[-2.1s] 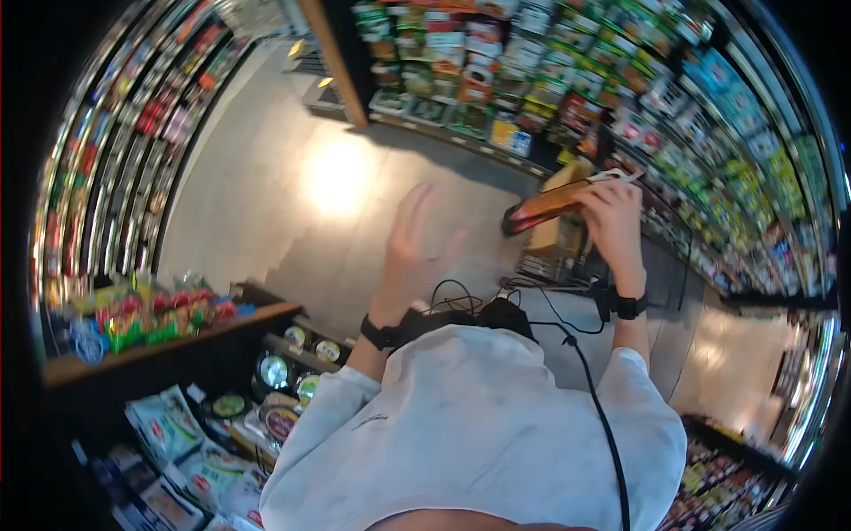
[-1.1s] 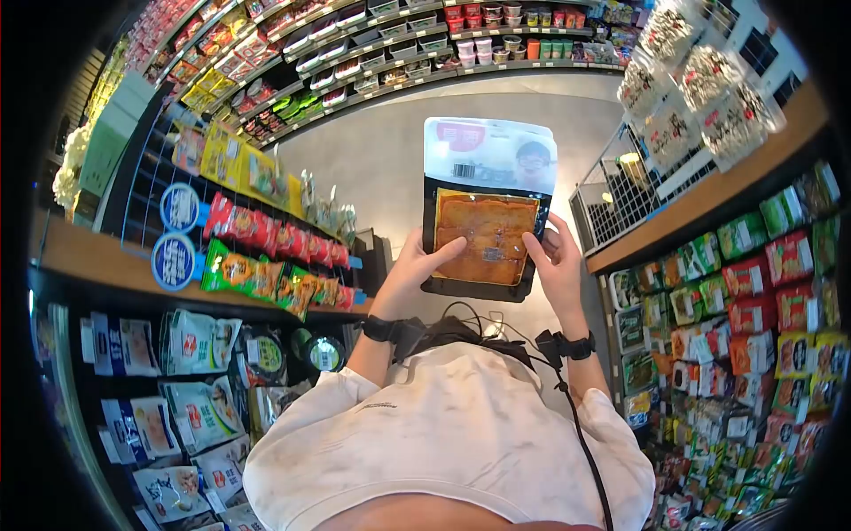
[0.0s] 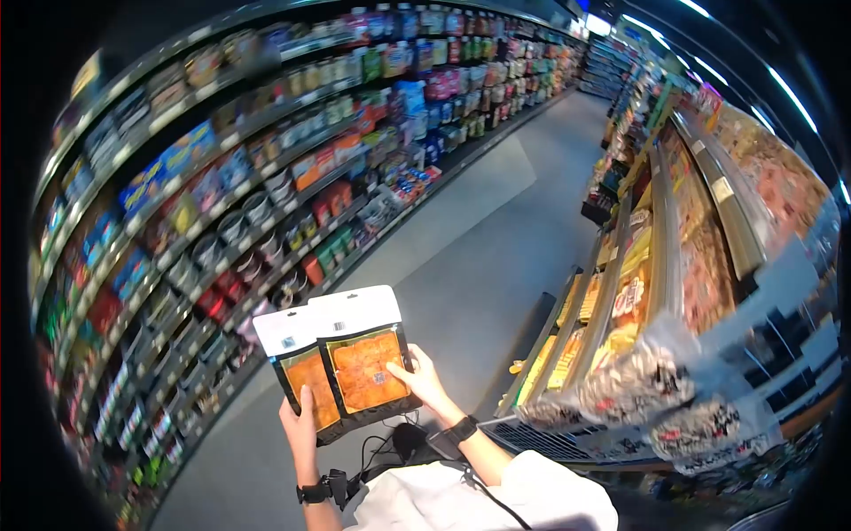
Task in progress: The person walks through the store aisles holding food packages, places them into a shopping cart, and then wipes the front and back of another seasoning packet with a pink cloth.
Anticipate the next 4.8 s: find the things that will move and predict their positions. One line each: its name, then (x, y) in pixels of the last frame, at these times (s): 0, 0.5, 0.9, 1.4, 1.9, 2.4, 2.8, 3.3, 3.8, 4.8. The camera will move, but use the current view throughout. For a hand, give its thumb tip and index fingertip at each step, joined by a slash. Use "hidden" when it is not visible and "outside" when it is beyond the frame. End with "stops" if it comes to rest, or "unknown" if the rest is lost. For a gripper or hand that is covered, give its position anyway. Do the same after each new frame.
black-and-white packs of orange dried tofu: (340, 365) (428, 196) (476, 136) (522, 124) (562, 121) (586, 117) (601, 115) (589, 102) (580, 88) (570, 73)
left hand: (305, 388)/(311, 390) (414, 196)/(411, 202) (448, 136)/(451, 138) (510, 116)/(508, 121) (555, 114)/(553, 118) (575, 111)/(576, 115) (590, 107)/(588, 109) (583, 97)/(583, 98) (562, 81)/(560, 82) (569, 72)/(567, 71)
right hand: (388, 366)/(393, 349) (442, 209)/(447, 209) (485, 143)/(493, 146) (531, 128)/(535, 134) (569, 125)/(571, 131) (589, 117)/(592, 123) (607, 118)/(612, 125) (595, 107)/(595, 110) (586, 93)/(587, 95) (576, 76)/(576, 79)

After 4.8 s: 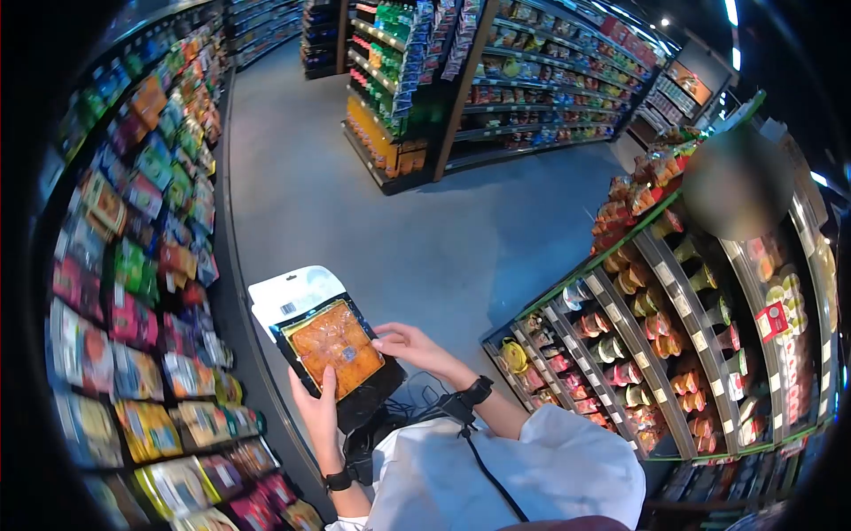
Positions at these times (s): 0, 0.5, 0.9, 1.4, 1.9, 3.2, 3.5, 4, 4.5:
black-and-white packs of orange dried tofu: (326, 345) (300, 167) (309, 84) (275, 62) (273, 47) (275, 23) (274, 15) (270, 18) (263, 17)
left hand: (326, 368)/(301, 353) (284, 183)/(277, 178) (275, 101)/(272, 104) (266, 65)/(269, 68) (267, 50)/(265, 52) (271, 24)/(272, 20) (270, 17)/(267, 17) (262, 17)/(260, 19) (257, 18)/(256, 20)
right hand: (376, 346)/(375, 329) (315, 166)/(318, 168) (318, 83)/(320, 84) (284, 61)/(285, 64) (291, 49)/(292, 52) (272, 28)/(271, 30) (274, 17)/(274, 18) (271, 18)/(271, 19) (264, 16)/(264, 17)

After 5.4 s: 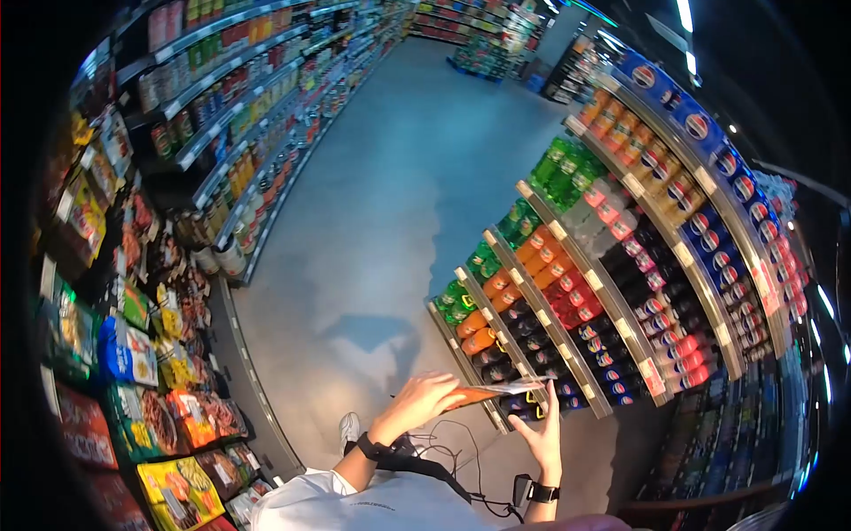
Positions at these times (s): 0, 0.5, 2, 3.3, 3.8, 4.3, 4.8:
black-and-white packs of orange dried tofu: (481, 393) (570, 516) hidden hidden hidden hidden hidden
left hand: (462, 397)/(454, 389) (553, 506)/(554, 496) unknown
right hand: (512, 420)/(552, 383) outside/(599, 530) unknown

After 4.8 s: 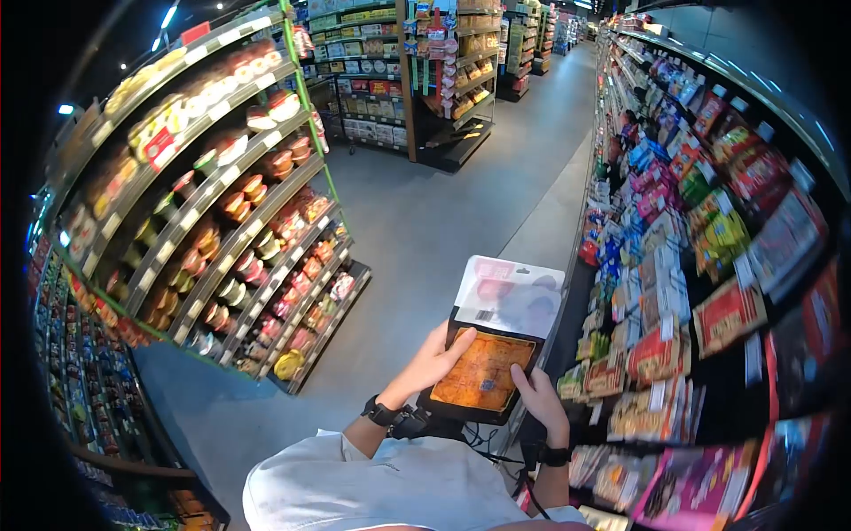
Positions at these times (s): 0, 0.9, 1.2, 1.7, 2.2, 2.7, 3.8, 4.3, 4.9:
black-and-white packs of orange dried tofu: (496, 341) (575, 172) (556, 145) (560, 121) (561, 91) (541, 73) (463, 63) (450, 55) (420, 57)
left hand: (473, 333)/(479, 321) (571, 121)/(567, 128) (571, 98)/(566, 104) (564, 85)/(561, 89) (560, 58)/(564, 55) (541, 48)/(537, 47) (484, 34)/(479, 32) (460, 27)/(457, 27) (434, 25)/(431, 26)
right hand: (508, 377)/(510, 366) (590, 126)/(591, 131) (576, 104)/(577, 107) (568, 81)/(570, 82) (573, 70)/(578, 68) (551, 53)/(551, 54) (498, 36)/(497, 38) (480, 33)/(479, 35) (455, 31)/(454, 33)

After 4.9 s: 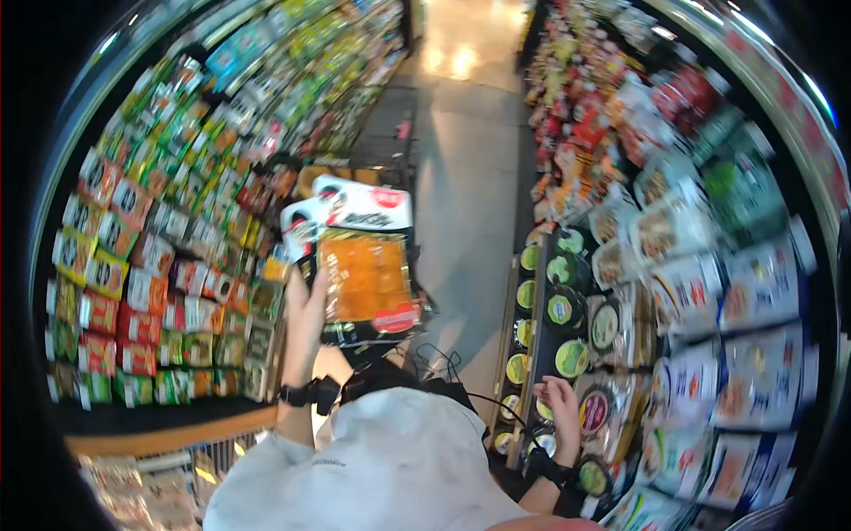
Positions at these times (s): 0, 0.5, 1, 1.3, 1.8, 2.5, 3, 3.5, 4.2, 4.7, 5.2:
black-and-white packs of orange dried tofu: (359, 263) (403, 158) (371, 112) (374, 97) (361, 116) (510, 51) stops
black wire shopping cart: (366, 157) (366, 157) (366, 157) (366, 157) (366, 165) (361, 154) (360, 128) (379, 104) (412, 79) (441, 58) (464, 51)
pink cloth with dark edging: (403, 129) (403, 129) hidden hidden hidden hidden (389, 111) (407, 80) (440, 57) (506, 81) (520, 78)
left hand: (324, 271)/(318, 254) (371, 147)/(373, 139) (342, 122)/(329, 123) (319, 133)/(304, 141) (332, 164)/(319, 169) (325, 159)/(314, 164) (334, 123)/(321, 130) (350, 92)/(334, 101) (390, 70)/(382, 75) (424, 42)/(416, 36) (465, 44)/(459, 47)
right hand: (553, 382)/(545, 380) (451, 205)/(447, 197) (400, 105)/(400, 106) (395, 90)/(394, 93) (376, 108)/(384, 103) (400, 141)/(399, 140) (392, 111)/(391, 108) (409, 78)/(406, 75) (447, 55)/(447, 51) (504, 71)/(508, 78) (517, 66)/(524, 74)

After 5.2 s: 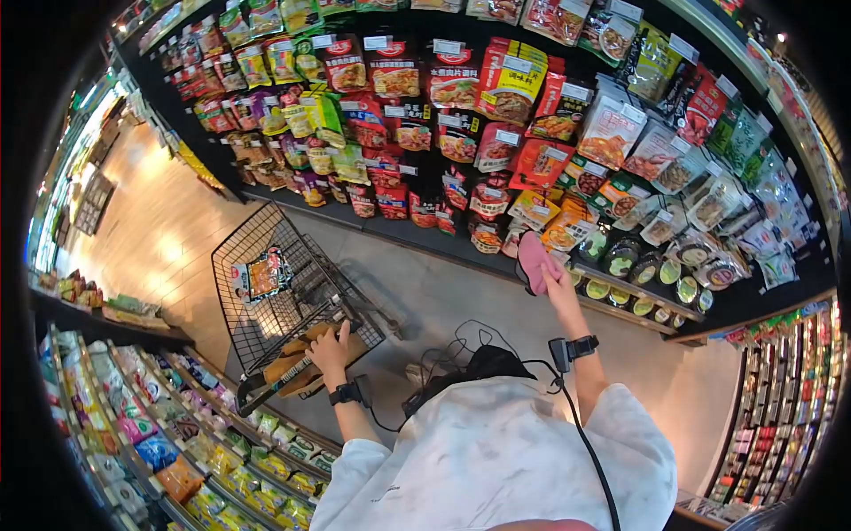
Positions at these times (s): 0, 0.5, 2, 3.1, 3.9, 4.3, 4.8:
black wire shopping cart: (286, 303) (304, 272) (362, 237) (369, 246) stops
pink cloth with dark edging: (535, 263) (599, 213) (615, 151) (628, 193) (617, 222) (620, 189) (633, 190)
white and orange seasoning packet: (612, 130) (612, 130) (609, 121) (603, 164) (577, 173) (564, 174) (625, 186)
left hand: (349, 325)/(332, 331) (365, 282)/(348, 294) (445, 249)/(430, 234) (745, 263)/(741, 229) (584, 175)/(579, 172) (566, 173)/(568, 164) (615, 177)/(607, 175)
right hand: (542, 266)/(542, 256) (610, 213)/(604, 209) (624, 150)/(620, 150) (636, 187)/(630, 180) (626, 216)/(611, 201) (620, 205)/(622, 173) (632, 213)/(628, 181)

